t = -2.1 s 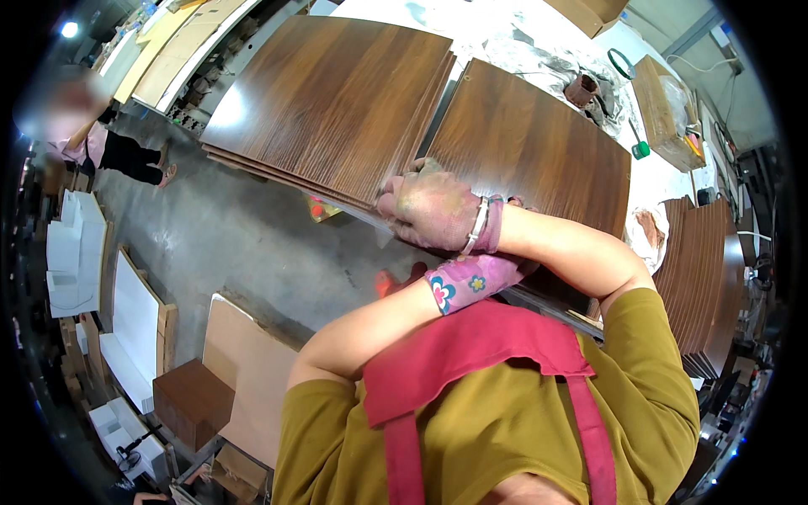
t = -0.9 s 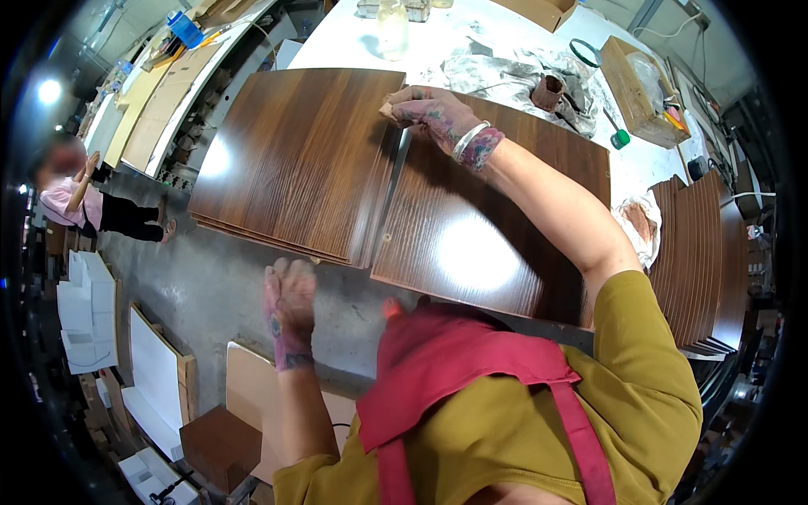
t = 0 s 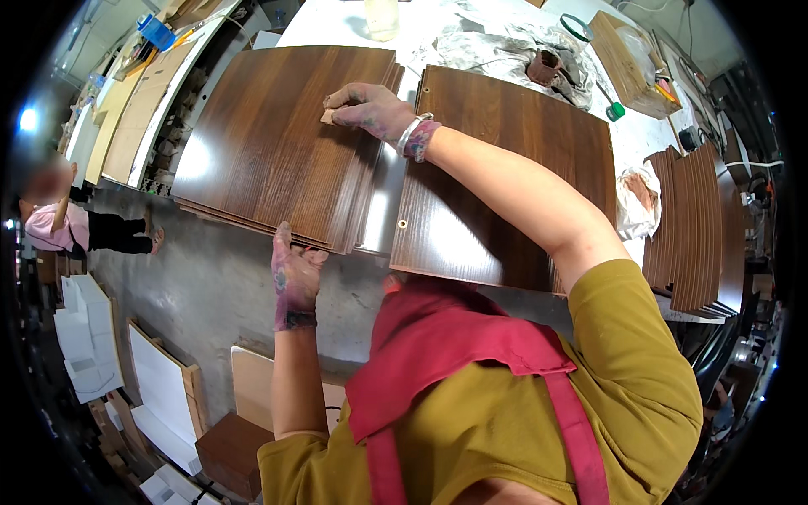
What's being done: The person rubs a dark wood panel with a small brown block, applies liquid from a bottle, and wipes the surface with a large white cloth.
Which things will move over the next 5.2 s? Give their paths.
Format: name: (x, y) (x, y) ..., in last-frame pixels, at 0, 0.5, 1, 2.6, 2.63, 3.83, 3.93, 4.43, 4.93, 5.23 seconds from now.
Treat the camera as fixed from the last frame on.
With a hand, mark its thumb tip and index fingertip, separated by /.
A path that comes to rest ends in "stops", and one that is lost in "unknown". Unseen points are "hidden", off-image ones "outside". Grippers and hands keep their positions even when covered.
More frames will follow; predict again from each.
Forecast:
small brown block: (328, 116) (487, 41) (572, 142) (556, 271) (559, 266) (659, 315) (658, 317) (652, 184) (597, 151) (593, 150)
large stained white cloth: (638, 199) (638, 199) (638, 199) (571, 229) (569, 223) (573, 82) (551, 140) (571, 235) (548, 303) (509, 333)
dark wood panel: (502, 183) (502, 183) (502, 183) (502, 183) (502, 183) (502, 183) (502, 183) (528, 202) (515, 199) (521, 201)
stack of dark wood panels: (288, 145) (306, 122) stops
left hand: (279, 226)/(291, 219) (289, 209)/(282, 195) (382, 131)/(391, 110) (604, 252)/(623, 242) (603, 252)/(621, 241) (602, 49)/(606, 42) (596, 116)/(591, 94) (602, 236)/(620, 214) (581, 312)/(599, 294) (532, 356)/(553, 337)
right hand: (333, 115)/(330, 109) (494, 39)/(492, 50) (587, 142)/(572, 136) (561, 281)/(550, 261) (564, 274)/(552, 256) (657, 337)/(661, 314) (663, 333)/(665, 309) (657, 195)/(650, 179) (606, 154)/(598, 143) (601, 153)/(591, 140)

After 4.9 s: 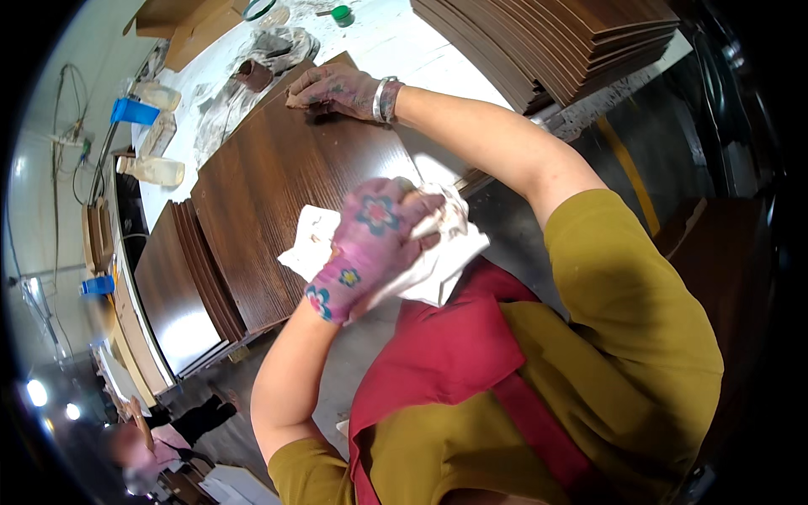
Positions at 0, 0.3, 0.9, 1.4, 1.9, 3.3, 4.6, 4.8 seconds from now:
small brown block: (293, 101) (290, 106) (312, 151) (315, 149) (314, 140) (293, 237) (353, 234) (352, 227)
large stained white cloth: (404, 246) (351, 320) (336, 291) (268, 356) (267, 346) (192, 184) (330, 98) (345, 125)
left hand: (422, 234)/(427, 198) (367, 333)/(379, 299) (370, 308)/(366, 266) (260, 361)/(244, 336) (255, 338)/(236, 319) (193, 148)/(185, 143) (375, 103)/(371, 79) (381, 130)/(379, 101)
right hand: (297, 95)/(292, 92) (292, 101)/(285, 100) (309, 153)/(307, 140) (316, 153)/(313, 139) (315, 138)/(313, 130) (298, 234)/(290, 227) (356, 236)/(348, 220) (353, 233)/(345, 217)

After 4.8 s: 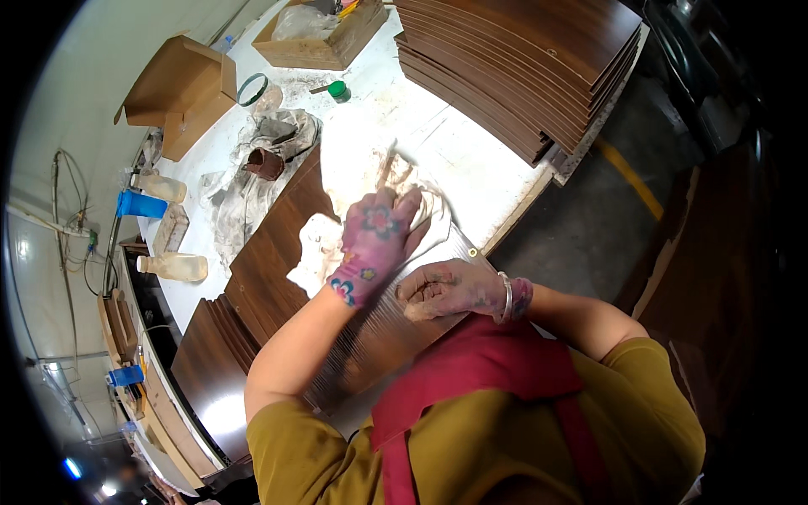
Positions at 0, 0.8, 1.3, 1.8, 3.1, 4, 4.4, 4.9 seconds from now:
small brown block: (412, 309) (410, 315) (439, 238) (437, 225) (393, 272) (471, 148) (349, 202) hidden
large stained white cloth: (372, 208) (310, 197) (287, 306) (333, 243) (463, 128) stops
dark wood panel: (353, 280) (355, 275) (352, 278) (337, 282) (334, 265) (355, 279) (352, 280) (352, 285)
left hand: (409, 208)/(400, 179) (350, 209)/(335, 189) (326, 310)/(319, 292) (391, 234)/(378, 210) (257, 219)/(255, 225) (402, 392)/(386, 381) (332, 325)/(305, 305) (347, 320)/(318, 299)
right hand: (416, 316)/(401, 300) (415, 319)/(400, 303) (454, 231)/(427, 218) (451, 225)/(432, 210) (395, 277)/(392, 261) (492, 143)/(470, 142) (360, 202)/(347, 194) (234, 282)/(230, 271)

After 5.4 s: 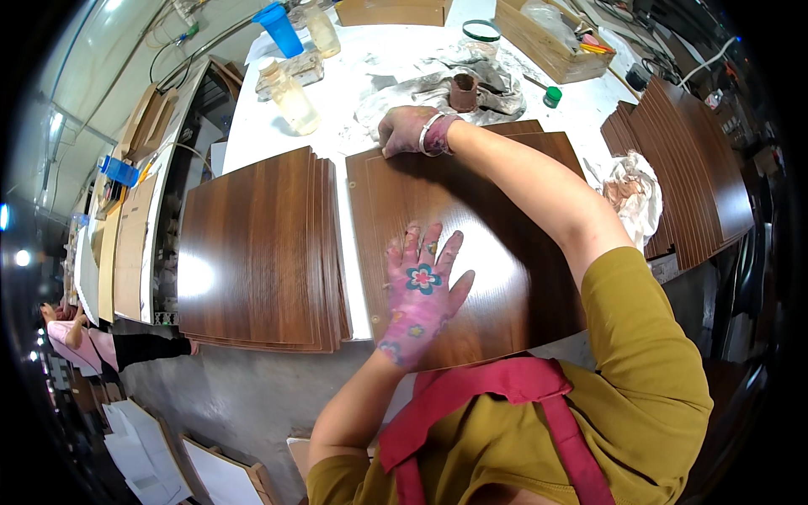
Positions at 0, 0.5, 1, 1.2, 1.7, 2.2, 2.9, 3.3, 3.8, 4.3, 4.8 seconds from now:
small brown block: hidden hidden hidden (563, 130) (575, 172) (609, 288) (609, 319) (490, 342) hidden hidden hidden
left hand: (467, 274)/(453, 235) (451, 274)/(446, 235) (440, 274)/(438, 235) (436, 271)/(436, 233) (437, 269)/(436, 233) (436, 258)/(434, 226) (434, 253)/(439, 220) (443, 252)/(445, 218) (454, 257)/(452, 220) (516, 332)/(511, 293) (522, 328)/(510, 283)
right hand: (390, 155)/(389, 146) (493, 139)/(491, 131) (565, 135)/(566, 129) (562, 132)/(562, 130) (575, 174)/(575, 171) (607, 289)/(610, 286) (602, 325)/(610, 320) (487, 349)/(493, 344) (387, 395)/(385, 386) (414, 361)/(402, 348) (395, 367)/(388, 356)

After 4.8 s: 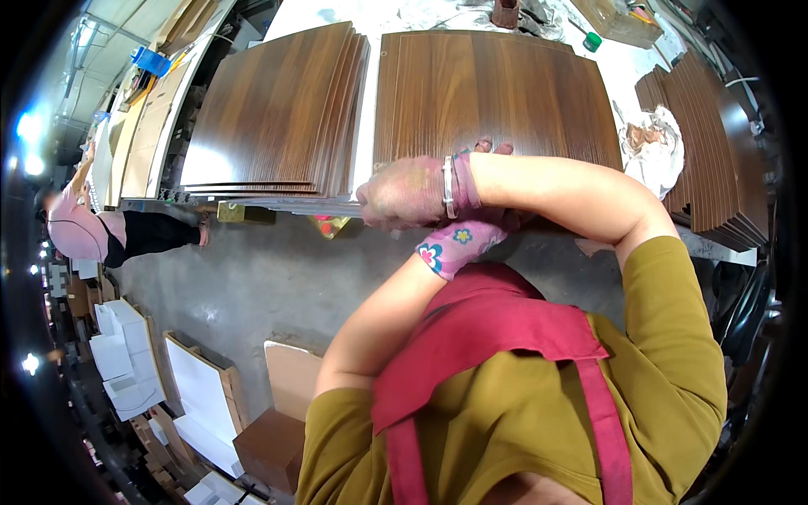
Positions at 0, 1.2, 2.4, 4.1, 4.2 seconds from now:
small brown block: hidden outside (699, 112) (556, 173) (557, 175)
large stained white cloth: (650, 149) (650, 149) (579, 203) (422, 156) (419, 150)
dark wood panel: (492, 111) (492, 111) (492, 111) (504, 133) (505, 134)
left hand: (526, 217)/(519, 168) (521, 223)/(520, 167) (589, 170)/(571, 124) (438, 179)/(422, 134) (433, 173)/(420, 132)
right hand: (386, 220)/(381, 210) outside (702, 126)/(692, 104) (564, 174)/(556, 163) (562, 176)/(555, 165)

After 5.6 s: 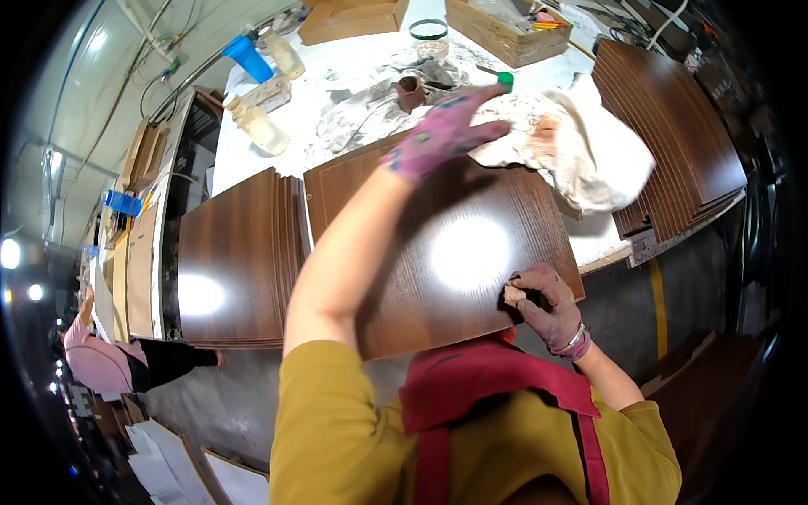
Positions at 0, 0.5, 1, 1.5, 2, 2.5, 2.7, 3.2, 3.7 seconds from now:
small brown block: (513, 295) (466, 236) (501, 225) (489, 235) (542, 192) (273, 281) (265, 293) (362, 251) (490, 199)
large stained white cloth: (568, 145) (571, 175) stops
dark wood panel: (442, 246) (425, 199) (409, 206) (409, 209) (398, 239) (240, 291) (232, 273) (228, 283) (228, 283)
left hand: (509, 130)/(494, 89) (358, 134)/(348, 146) (300, 260)/(297, 242) (276, 248)/(292, 242) (291, 292)/(300, 273) (173, 338)/(182, 326) (179, 320)/(186, 315) (190, 314)/(179, 303) (350, 235)/(346, 209)
right hand: (514, 302)/(517, 289) (467, 244)/(469, 229) (501, 233)/(499, 220) (492, 238)/(484, 228) (547, 209)/(537, 192) (270, 286)/(272, 276) (258, 296)/(262, 285) (286, 272)/(287, 263) (508, 200)/(487, 189)

